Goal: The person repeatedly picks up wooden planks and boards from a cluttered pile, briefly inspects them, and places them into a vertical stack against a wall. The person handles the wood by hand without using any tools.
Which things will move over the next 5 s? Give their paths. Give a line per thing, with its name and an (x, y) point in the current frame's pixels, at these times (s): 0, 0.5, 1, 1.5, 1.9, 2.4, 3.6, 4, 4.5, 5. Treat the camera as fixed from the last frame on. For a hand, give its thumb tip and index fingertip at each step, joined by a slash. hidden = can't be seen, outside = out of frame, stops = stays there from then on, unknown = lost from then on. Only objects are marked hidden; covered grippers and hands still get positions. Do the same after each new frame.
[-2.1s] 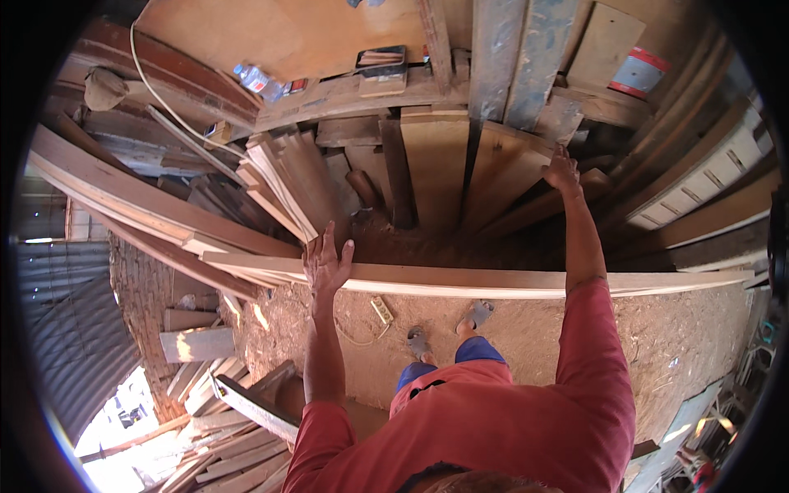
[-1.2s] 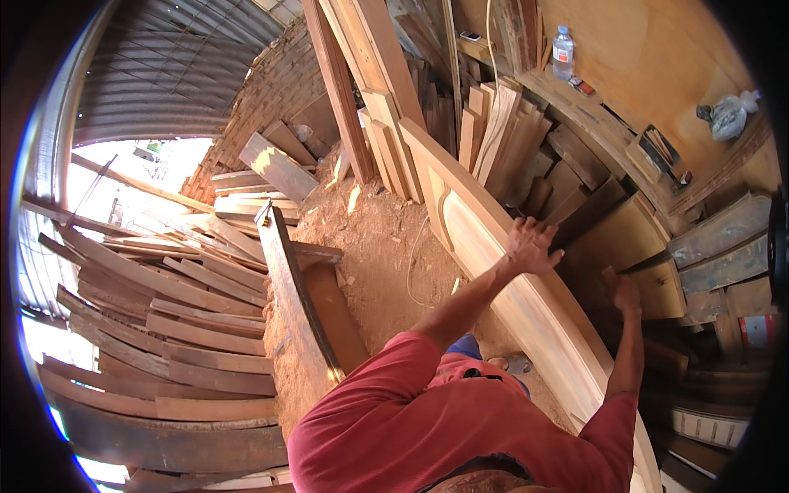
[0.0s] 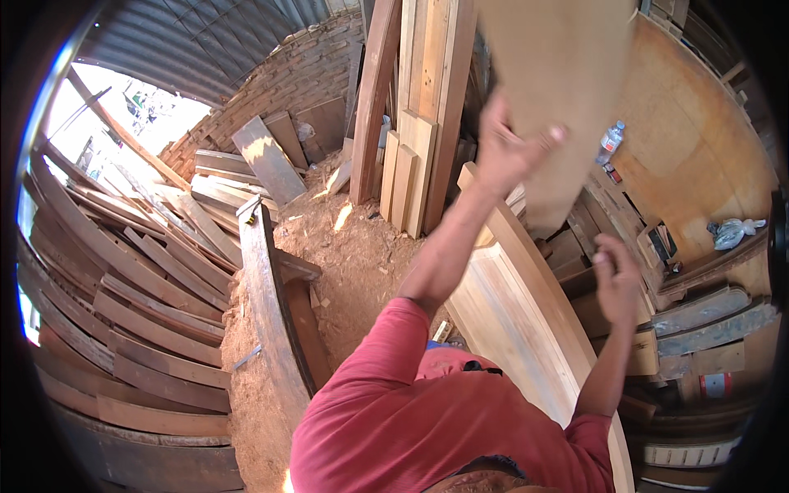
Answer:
thick reddish-brown plank: (555, 92) (161, 148) (225, 206) (281, 191) (266, 179) (296, 131) (364, 149) stops
left hand: (565, 133)/(538, 93) (157, 211)/(130, 161) (262, 240)/(252, 229) (285, 227)/(287, 214) (293, 191)/(275, 181) (313, 147)/(293, 132) (358, 157)/(355, 154) (364, 163)/(356, 165) (394, 157)/(383, 153) (381, 216)/(369, 213)
right hand: (599, 259)/(602, 240) (548, 303)/(563, 278) (477, 240)/(488, 218) (260, 190)/(264, 170) (260, 176)/(266, 167) (298, 128)/(305, 118) (371, 204)/(377, 212) (351, 131)/(347, 143) (346, 149)/(336, 165) (335, 212)/(331, 231)

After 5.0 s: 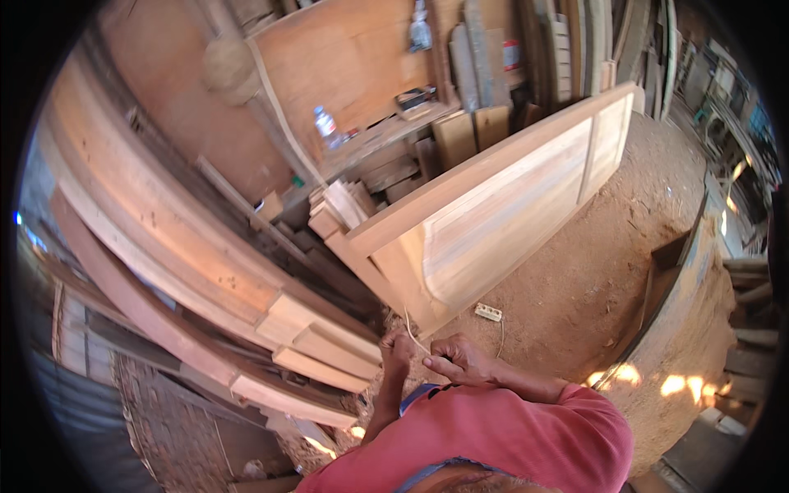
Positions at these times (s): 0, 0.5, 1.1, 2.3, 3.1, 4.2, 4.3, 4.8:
thick reddish-tan plank: hidden hidden hidden (547, 81) (527, 134) (526, 124) (525, 119) (504, 74)
left hand: (405, 334)/(402, 349) (557, 285)/(544, 296) (625, 233)/(616, 240) (519, 149)/(516, 152) (515, 146)/(511, 150) (518, 146)/(509, 143) (518, 145)/(506, 142) (504, 113)/(485, 107)
right hand: (425, 359)/(446, 365) (592, 317)/(596, 329) (634, 213)/(636, 226) (546, 120)/(544, 120) (536, 120)/(527, 114) (520, 128)/(511, 126) (518, 123)/(509, 120) (518, 59)/(496, 48)

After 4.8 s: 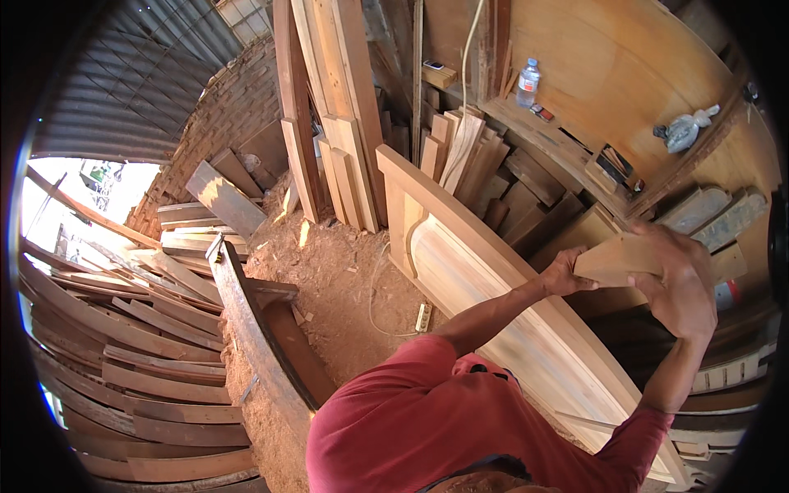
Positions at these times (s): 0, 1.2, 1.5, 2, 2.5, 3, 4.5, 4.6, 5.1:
thick reddish-tan plank: (616, 261) (224, 340) (214, 299) (206, 271) (204, 202) (223, 155) (272, 137) stops
left hand: (595, 286)/(599, 256) (236, 357)/(244, 331) (249, 325)/(251, 309) (248, 307)/(254, 293) (230, 239)/(236, 238) (243, 185)/(247, 183) (292, 146)/(290, 142) (290, 150)/(286, 145) (285, 226)/(286, 230)
right hand: (639, 279)/(644, 226) (398, 344)/(386, 310) (279, 310)/(274, 268) (228, 281)/(225, 270) (216, 216)/(214, 210) (236, 173)/(239, 165) (304, 148)/(320, 143) (319, 153)/(332, 144) (322, 172)/(327, 164)

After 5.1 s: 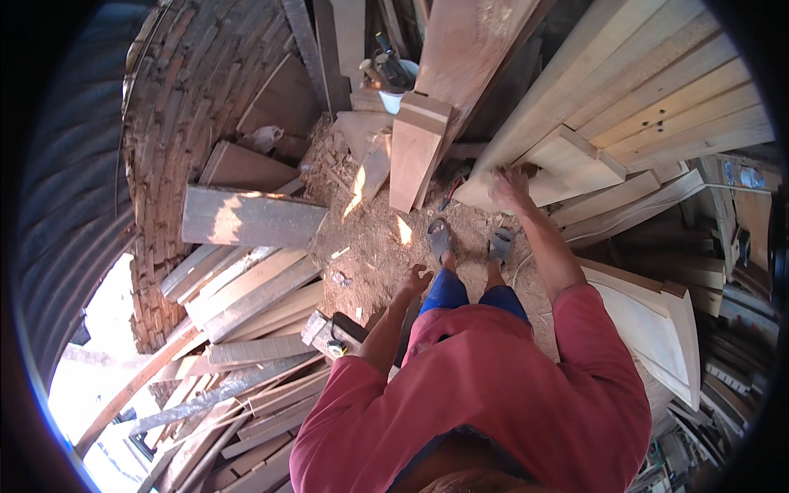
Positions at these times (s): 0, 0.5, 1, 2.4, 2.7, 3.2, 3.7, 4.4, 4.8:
short pale wood plank: (483, 189) (440, 212) (396, 196) (399, 176) stops
short pale wood plank: hidden hidden hidden (475, 240) (475, 236) (442, 228) (394, 215) (394, 196) (394, 196)
left hand: (432, 271)/(423, 265) (419, 272)/(414, 269) (404, 278)/(399, 276) (435, 276)/(428, 272) (431, 278)/(422, 274) (428, 269)/(422, 263) (414, 281)/(408, 277) (416, 275)/(412, 263) (438, 268)/(434, 256)
right hand: (494, 189)/(496, 172) (445, 226)/(442, 214) (396, 203)/(394, 186) (481, 275)/(479, 260) (482, 265)/(483, 253) (446, 247)/(456, 230) (402, 225)/(406, 212) (502, 263)/(509, 264) (496, 275)/(500, 274)

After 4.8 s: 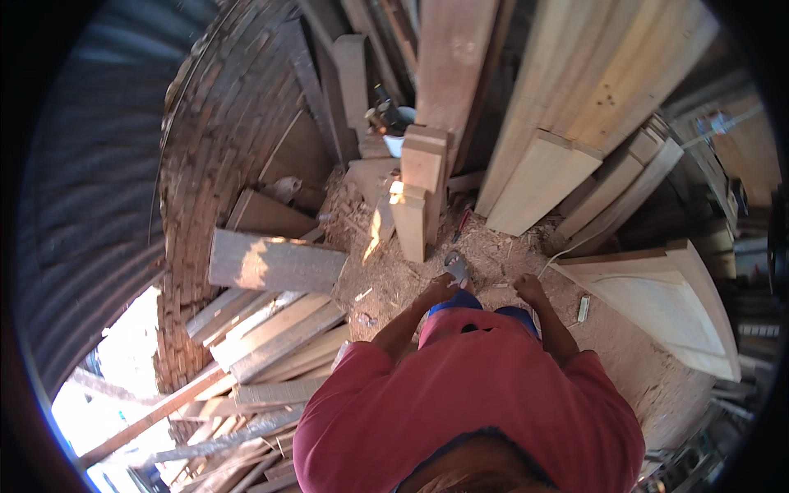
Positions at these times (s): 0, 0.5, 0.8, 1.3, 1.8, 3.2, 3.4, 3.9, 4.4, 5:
left hand: (458, 286)/(453, 277) (452, 293)/(448, 290) (470, 314)/(466, 314) (543, 328)/(536, 319) (632, 341)/(643, 327) (692, 284)/(701, 261) (691, 286)/(702, 256) (715, 296)/(721, 276) (711, 296)/(713, 285) (712, 299)/(714, 288)
right hand: (512, 284)/(517, 284) (532, 321)/(533, 320) (547, 348)/(546, 348) (557, 380)/(554, 381) (561, 394)/(556, 395) (659, 367)/(656, 363) (664, 358)/(662, 355) (729, 331)/(731, 327) (730, 283)/(736, 274) (720, 270)/(727, 261)

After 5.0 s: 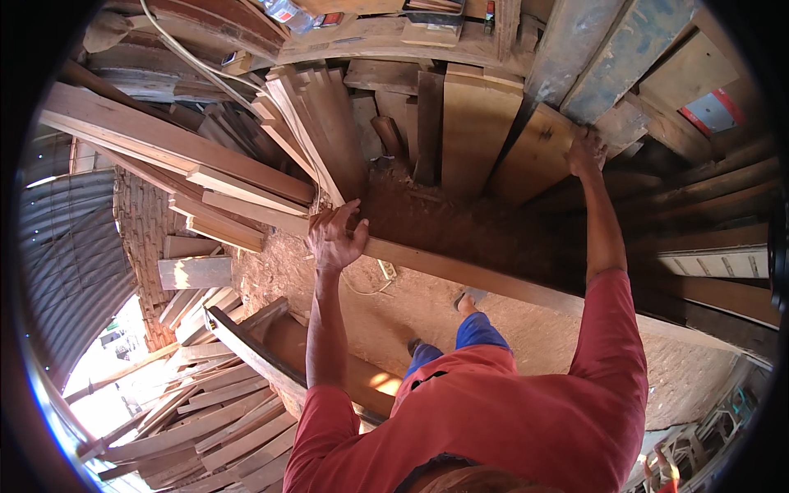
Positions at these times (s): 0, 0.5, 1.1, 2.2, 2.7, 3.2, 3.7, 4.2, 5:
wide yellowish board with knots: (538, 155) (510, 200) (441, 207) (166, 326) (233, 350) (240, 346) (263, 347) (294, 338) (271, 345)
left hand: (362, 221)/(356, 202) (365, 218)/(359, 198) (449, 206)/(439, 160) (158, 382)/(148, 350) (208, 400)/(210, 376) (219, 385)/(221, 370) (242, 377)/(245, 366) (293, 356)/(300, 343) (290, 362)/(298, 351)
right hand: (568, 155)/(583, 131) (535, 215)/(538, 205) (486, 218)/(479, 135) (193, 335)/(174, 294) (274, 357)/(280, 328) (284, 340)/(296, 319) (263, 326)/(272, 315) (301, 313)/(318, 303) (282, 330)/(292, 324)

